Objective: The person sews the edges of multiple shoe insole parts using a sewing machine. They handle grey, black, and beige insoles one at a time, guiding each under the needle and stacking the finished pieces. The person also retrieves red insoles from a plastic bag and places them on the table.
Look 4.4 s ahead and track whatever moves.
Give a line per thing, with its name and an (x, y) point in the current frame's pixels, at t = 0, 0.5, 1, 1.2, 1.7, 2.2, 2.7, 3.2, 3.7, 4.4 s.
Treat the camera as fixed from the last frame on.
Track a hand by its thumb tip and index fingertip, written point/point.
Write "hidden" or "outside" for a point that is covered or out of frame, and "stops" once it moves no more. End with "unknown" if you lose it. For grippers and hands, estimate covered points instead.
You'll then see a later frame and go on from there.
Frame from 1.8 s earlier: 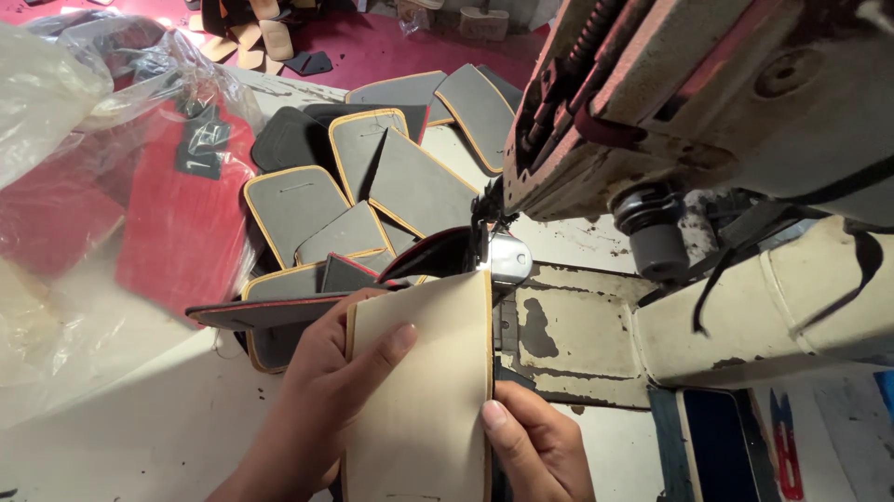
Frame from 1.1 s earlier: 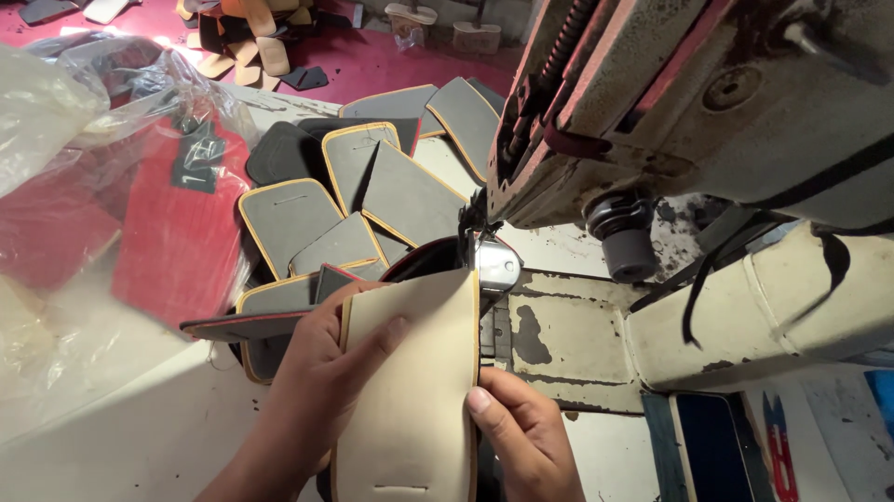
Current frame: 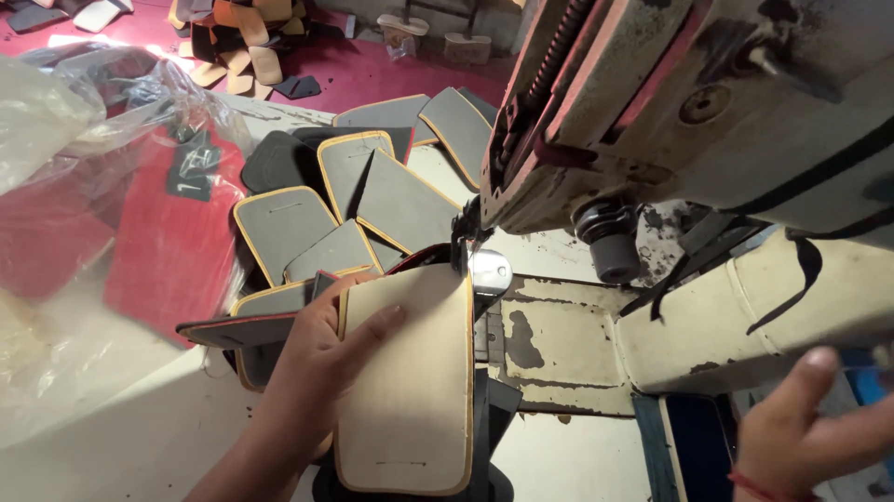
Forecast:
beige insole with yellow edging: (405, 376) (407, 362) (402, 363) (398, 359) (403, 344) (411, 310) (413, 278) (414, 258) (409, 239) (379, 256)
left hand: (397, 317)/(408, 295) (393, 300)/(407, 285) (390, 375)/(406, 352) (386, 371)/(401, 349) (387, 397)/(400, 352) (395, 355)/(406, 321) (406, 326)/(414, 301) (410, 300)/(420, 277) (404, 271)/(408, 257) (391, 282)/(391, 263)
right hand: (836, 361)/(871, 358) (464, 452)/(440, 444) (460, 464)/(435, 467) (458, 462)/(431, 463) (469, 441)/(440, 455) (479, 400)/(452, 422) (482, 358)/(459, 386) (481, 330)/(460, 358) (460, 426)/(444, 426) (442, 461)/(433, 454)

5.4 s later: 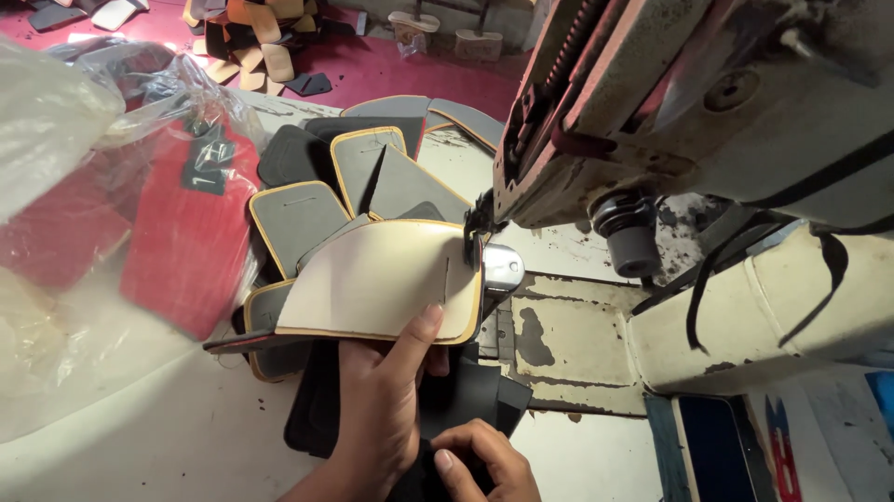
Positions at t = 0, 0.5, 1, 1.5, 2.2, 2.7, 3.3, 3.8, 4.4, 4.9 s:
beige insole with yellow edging: (387, 282) (390, 264) (391, 242) (387, 276) (395, 287) (394, 313) (397, 328) (406, 347) (418, 345) (412, 322)
left hand: (430, 319)/(422, 299) (445, 285)/(442, 273) (391, 264)/(424, 261) (388, 301)/(427, 290) (439, 369)/(436, 341) (386, 272)/(419, 253) (388, 285)/(414, 268) (380, 302)/(408, 290) (383, 305)/(403, 302) (394, 392)/(349, 292)
right hand: (444, 460)/(436, 456) (444, 463)/(438, 459) (443, 462)/(436, 457) (443, 462)/(436, 455) (441, 462)/(434, 457) (456, 461)/(447, 453) (401, 441)/(389, 402) (457, 438)/(433, 420) (492, 421)/(454, 417) (480, 409)/(452, 402)

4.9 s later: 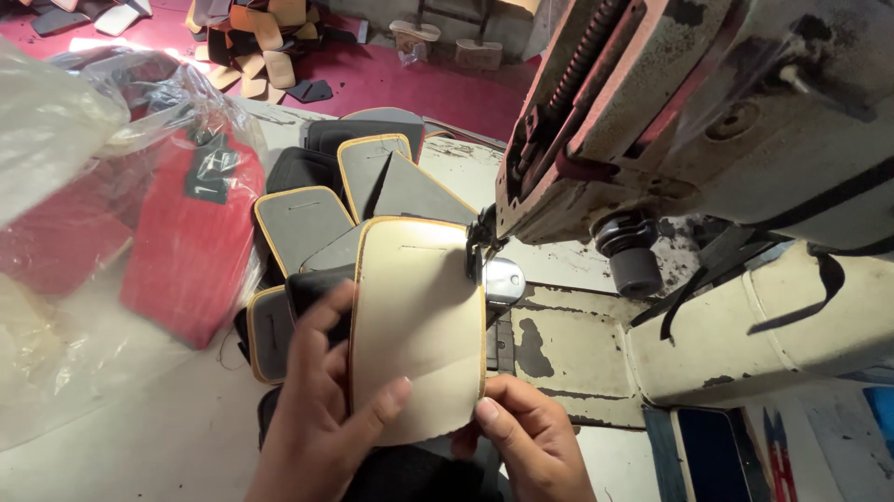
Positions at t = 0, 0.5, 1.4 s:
beige insole with yellow edging: (418, 326) (422, 307) (418, 256)
left hand: (400, 395)/(356, 296) (410, 367)/(395, 291) (406, 289)/(396, 227)
right hand: (483, 413)/(456, 406) (489, 376)/(472, 386) (795, 392)/(814, 403)

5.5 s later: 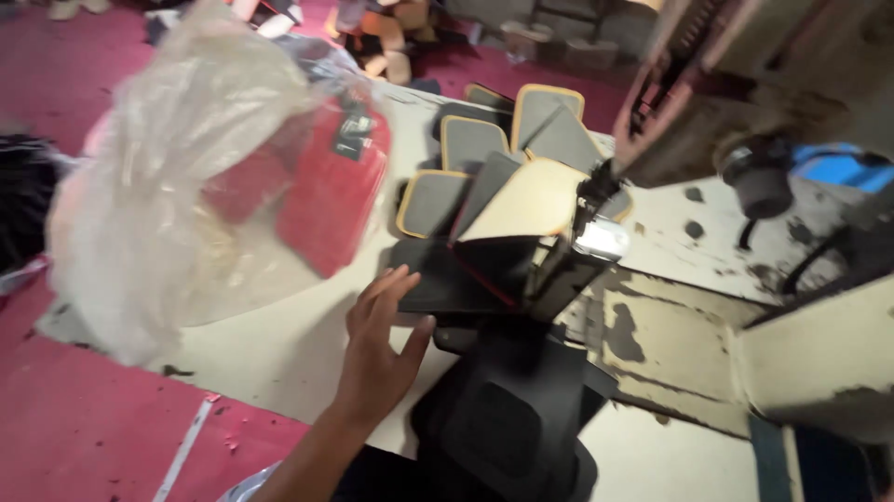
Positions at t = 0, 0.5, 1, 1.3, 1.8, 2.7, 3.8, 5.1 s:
translucent plastic bag: (217, 188) (217, 188) (284, 231) (244, 235) (243, 222) (223, 204) (134, 196) (134, 196)
stack of red insoles with beige backs: hidden hidden (119, 244) (119, 244) (181, 244) (147, 244) (327, 229) (376, 218)
left hand: (427, 327)/(412, 279) (155, 299)/(9, 274) (418, 396)/(434, 315) (333, 311)/(321, 271) (201, 200)/(109, 147) (140, 239)/(106, 194) (312, 279)/(280, 237) (339, 169)/(314, 132)

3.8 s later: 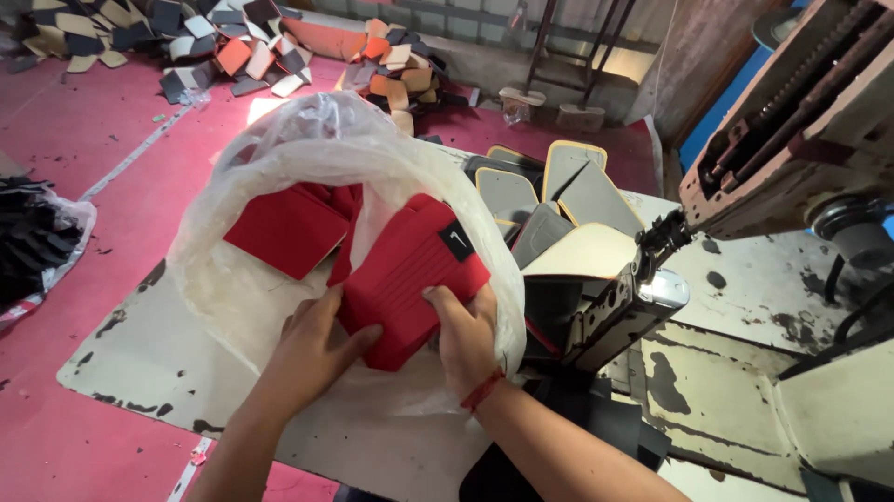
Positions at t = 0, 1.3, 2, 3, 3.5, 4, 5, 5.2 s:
translucent plastic bag: (346, 251) (346, 251) (346, 251) (346, 251) (346, 251) (346, 251) (346, 251) (440, 255)
stack of red insoles with beige backs: (412, 282) (473, 271) (465, 268) (351, 316) (529, 356) outside (740, 425) (705, 424)
left hand: (376, 329)/(342, 287) (399, 226)/(371, 191) (406, 270)/(372, 204) (305, 336)/(277, 278) outside/(477, 451) outside (502, 484)/(502, 412) (472, 348)/(420, 273)
right hand: (416, 283)/(440, 265) (494, 275)/(525, 246) (483, 272)/(515, 242) (444, 335)/(431, 232) (591, 449)/(639, 307) outside (686, 484)/(732, 418) (711, 488)/(753, 436)

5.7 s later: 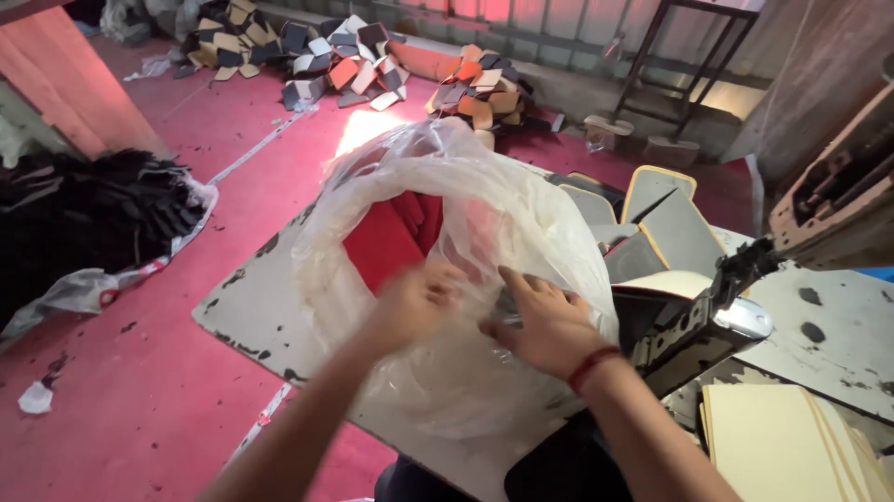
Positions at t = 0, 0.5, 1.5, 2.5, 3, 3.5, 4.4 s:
translucent plastic bag: (454, 279) (447, 283) (447, 274) (425, 269) (498, 269) stops
stack of red insoles with beige backs: (391, 240) (392, 256) (383, 233) (374, 253) (446, 291) outside (876, 485)
left hand: (463, 298)/(463, 294) (353, 228)/(405, 203) (353, 258)/(345, 246) (346, 253)/(366, 247) (555, 415)/(503, 340) outside (854, 501)/(799, 407)
right hand: (488, 324)/(506, 270) (488, 337)/(496, 276) (496, 343)/(507, 291) (494, 345)/(501, 297) (553, 430)/(601, 299) unknown

